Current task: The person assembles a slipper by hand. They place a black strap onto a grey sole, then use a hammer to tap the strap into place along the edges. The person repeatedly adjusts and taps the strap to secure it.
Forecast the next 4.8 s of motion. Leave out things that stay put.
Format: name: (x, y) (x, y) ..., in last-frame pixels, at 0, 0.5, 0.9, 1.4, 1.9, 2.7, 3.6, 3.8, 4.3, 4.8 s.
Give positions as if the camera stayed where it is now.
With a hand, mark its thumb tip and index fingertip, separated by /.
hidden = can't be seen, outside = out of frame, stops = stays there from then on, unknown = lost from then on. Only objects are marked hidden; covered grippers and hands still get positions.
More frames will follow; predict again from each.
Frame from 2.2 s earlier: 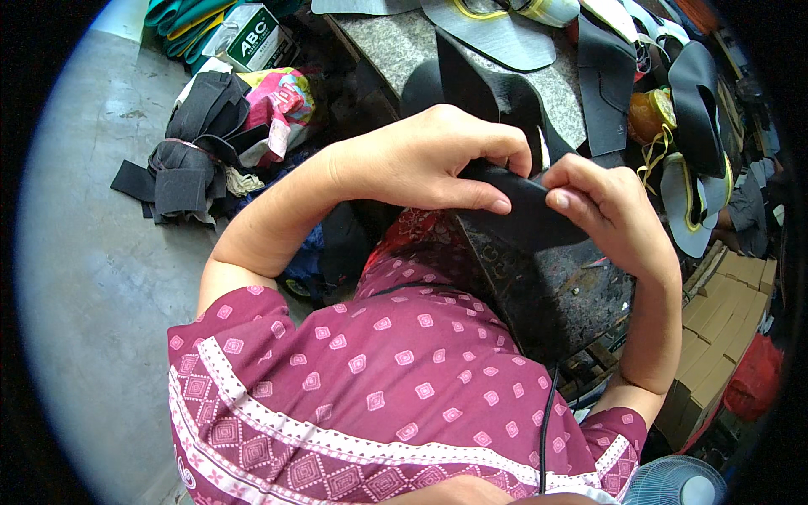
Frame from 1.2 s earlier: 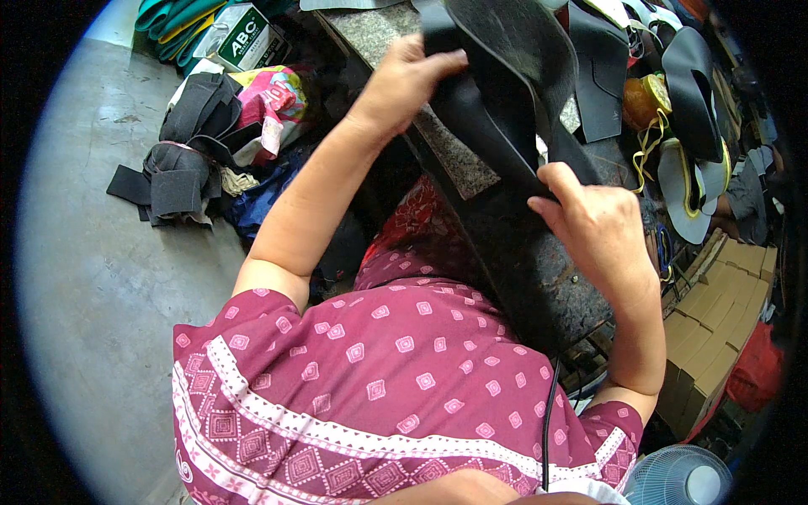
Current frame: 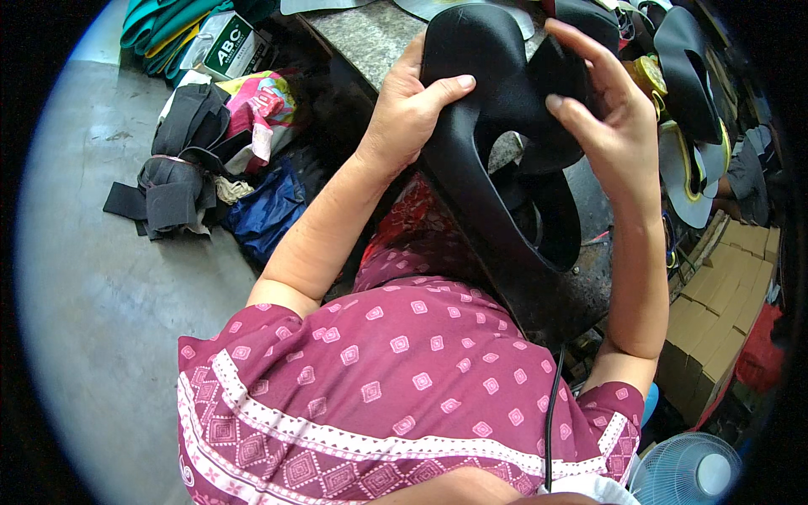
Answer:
black leather shoe upper: (502, 139) (472, 131) (498, 131) (476, 123) (497, 118) (506, 71) (512, 95) (511, 89) (474, 66) (512, 97)
left hand: (472, 82)/(469, 34) (441, 52)/(439, 11) (461, 74)/(459, 17) (463, 58)/(461, 9) (468, 77)/(476, 47) outside (519, 175)/(517, 151) (523, 149)/(519, 126) (515, 115)/(516, 109) (547, 80)/(547, 89)
right hand: (543, 92)/(550, 24) (496, 186)/(505, 162) (600, 112)/(621, 54) (516, 201)/(492, 148) (519, 146)/(523, 91) (531, 166)/(547, 163) (539, 160)/(549, 128) (551, 134)/(563, 122) (552, 129)/(560, 128) (581, 125)/(571, 119)

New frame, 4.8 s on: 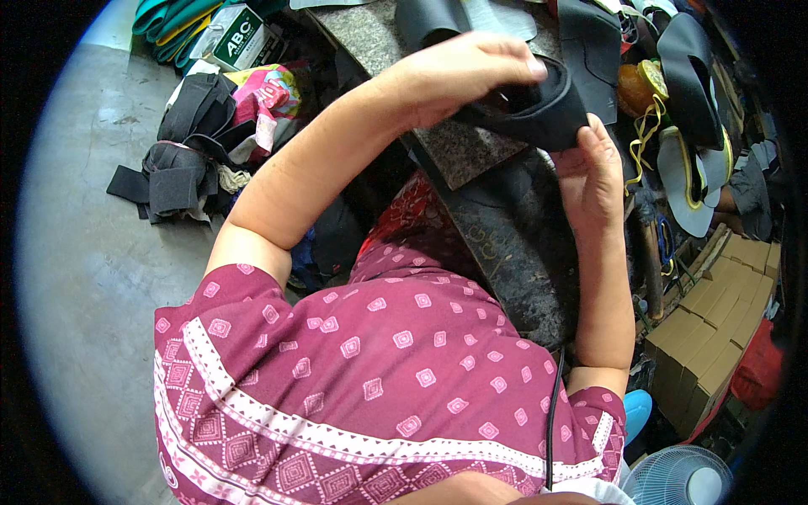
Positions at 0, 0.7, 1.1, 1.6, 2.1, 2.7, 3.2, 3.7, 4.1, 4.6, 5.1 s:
black leather shoe upper: (511, 95) (540, 107) (515, 74) (513, 88) (524, 123) (534, 119) (533, 110) stops
left hand: (545, 78)/(546, 88) (542, 92)/(521, 55) (534, 146)/(527, 122) (511, 171)/(511, 146) (493, 166)/(499, 147) (519, 167)/(516, 148) (526, 173)/(517, 142) (512, 171)/(514, 143) (512, 177)/(515, 147) (491, 131)/(505, 121) (473, 97)/(495, 92)
right hand: (579, 125)/(570, 119) (553, 151)/(547, 113) (543, 151)/(541, 125) (565, 153)/(576, 117) (537, 171)/(544, 155) (533, 173)/(542, 157) (540, 164)/(540, 143) (541, 166)/(544, 149) (537, 177)/(545, 160) (557, 180)/(558, 168) (575, 178)/(573, 173)

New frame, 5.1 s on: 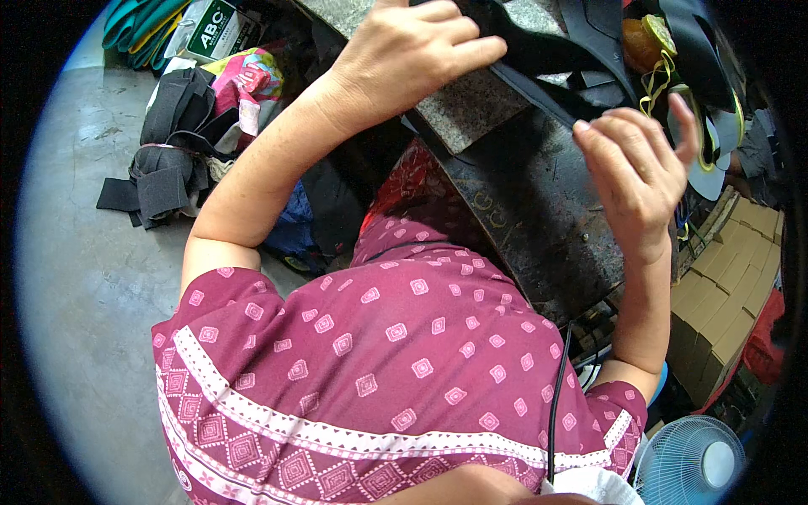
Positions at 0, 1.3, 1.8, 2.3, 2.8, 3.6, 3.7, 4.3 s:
black leather shoe upper: (537, 63) (508, 29) (511, 60) (526, 48) (529, 58) (520, 109) (525, 109) (502, 131)
left hand: (466, 53)/(490, 47) (487, 120)/(503, 77) (492, 100)/(491, 84) (489, 84)/(499, 77) (505, 100)/(501, 84) (507, 110)/(503, 91) (503, 115)/(497, 98) (505, 120)/(490, 92)
right hand: (586, 136)/(584, 131) (547, 112)/(543, 107) (585, 105)/(593, 97) (589, 85)/(589, 78) (550, 93)/(556, 80) (555, 116)/(557, 105) (565, 111)/(563, 99) (541, 104)/(530, 65)

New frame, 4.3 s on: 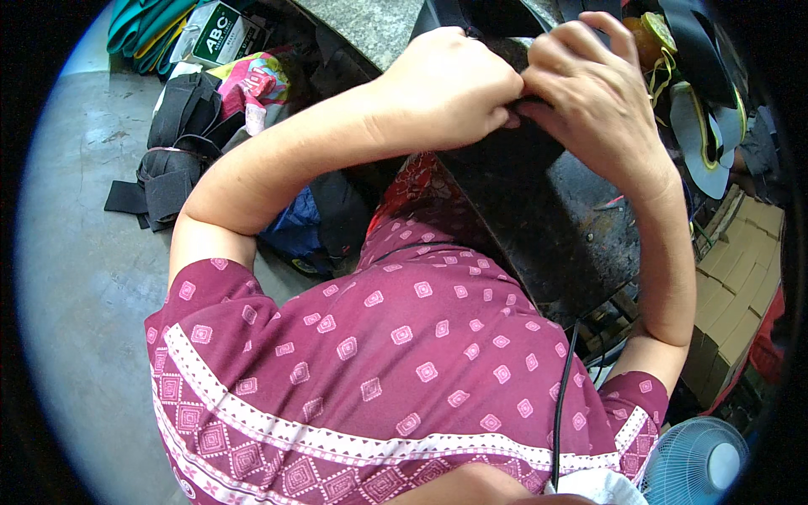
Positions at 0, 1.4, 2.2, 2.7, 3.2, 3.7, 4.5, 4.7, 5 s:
black leather shoe upper: (505, 133) (542, 79) (543, 91) (557, 89) (536, 112) (523, 105) (525, 76) (526, 19) (523, 48)
left hand: (509, 121)/(492, 94) (510, 129)/(532, 84) (553, 75)/(538, 76) (542, 94)/(517, 62) (560, 103)/(527, 109) (555, 74)/(525, 96) (468, 89)/(460, 69) (468, 45)/(462, 14) (497, 71)/(481, 47)
right hand: (543, 105)/(532, 66) (580, 83)/(586, 80) (578, 93)/(570, 78) (563, 100)/(553, 99) (567, 95)/(551, 113) (543, 112)/(532, 114) (568, 86)/(563, 74) (572, 70)/(557, 54) (548, 106)/(535, 89)

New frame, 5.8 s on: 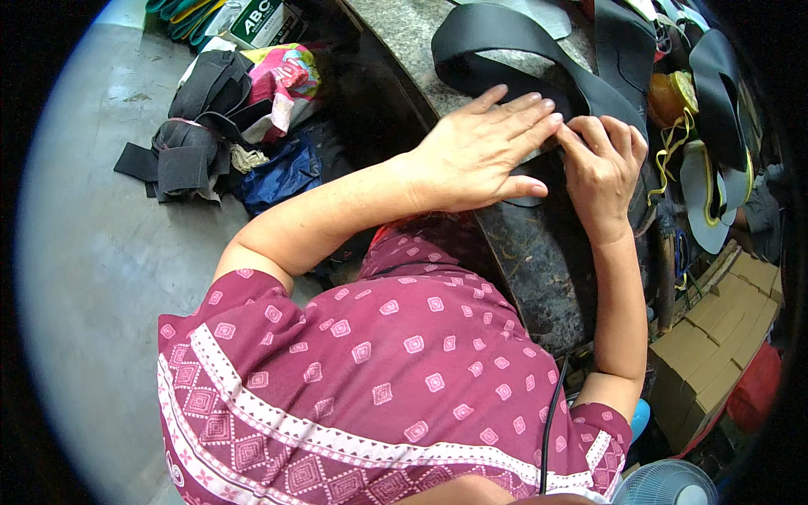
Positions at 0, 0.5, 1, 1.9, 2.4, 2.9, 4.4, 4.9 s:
black leather shoe upper: (543, 76) (544, 79) (549, 72) (564, 97) (565, 91) (562, 87) (591, 140) (544, 140)
left hand: (539, 196)/(556, 116) (507, 154)/(506, 89) (459, 101)/(489, 88) (506, 163)/(525, 113) (499, 129)/(492, 101) (494, 117)/(494, 90) (531, 62)/(545, 59) (529, 86)/(528, 63)
right hand: (567, 139)/(556, 124) (561, 137)/(547, 114) (541, 131)/(525, 107) (553, 156)/(547, 141) (549, 146)/(549, 123) (566, 132)/(577, 121) (652, 159)/(610, 148) (596, 126)/(597, 110)

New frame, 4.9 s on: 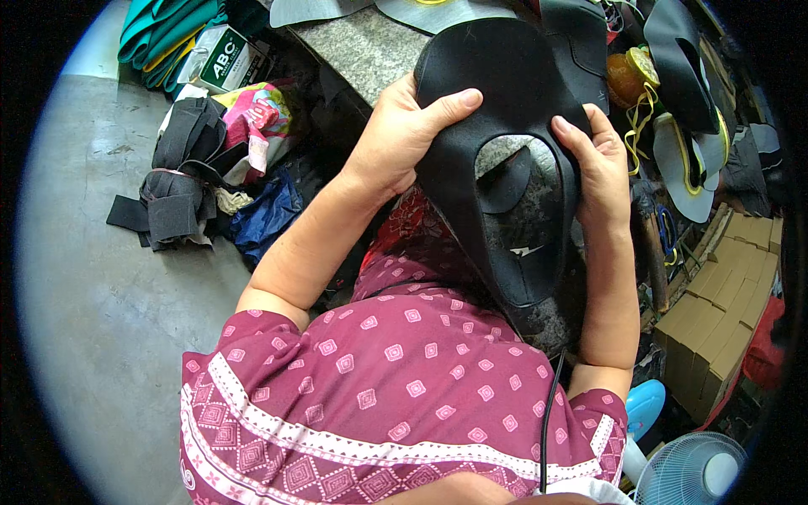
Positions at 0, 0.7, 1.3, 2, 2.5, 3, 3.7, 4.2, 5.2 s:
black leather shoe upper: (505, 145) (485, 88) (503, 109) (479, 108) (476, 111) (474, 111) (474, 114) (492, 127) (527, 105)
hammer with wooden handle: (656, 246) (656, 246) (656, 246) (557, 142) (577, 136) (555, 141) (587, 139) (607, 145) (525, 153)
left hand: (479, 96)/(478, 72) (417, 116)/(439, 103) (498, 169)/(510, 132) (505, 172)/(487, 163) (510, 179)/(478, 171) (404, 116)/(439, 100) (487, 186)/(498, 174) (458, 158)/(471, 147) (487, 96)/(482, 80)
right hand: (555, 121)/(554, 105) (554, 95)/(545, 89) (645, 240)/(665, 222) (566, 150)/(568, 113) (581, 156)/(592, 115) (564, 159)/(570, 122) (574, 160)/(587, 117) (595, 164)/(609, 129) (530, 172)/(537, 131)

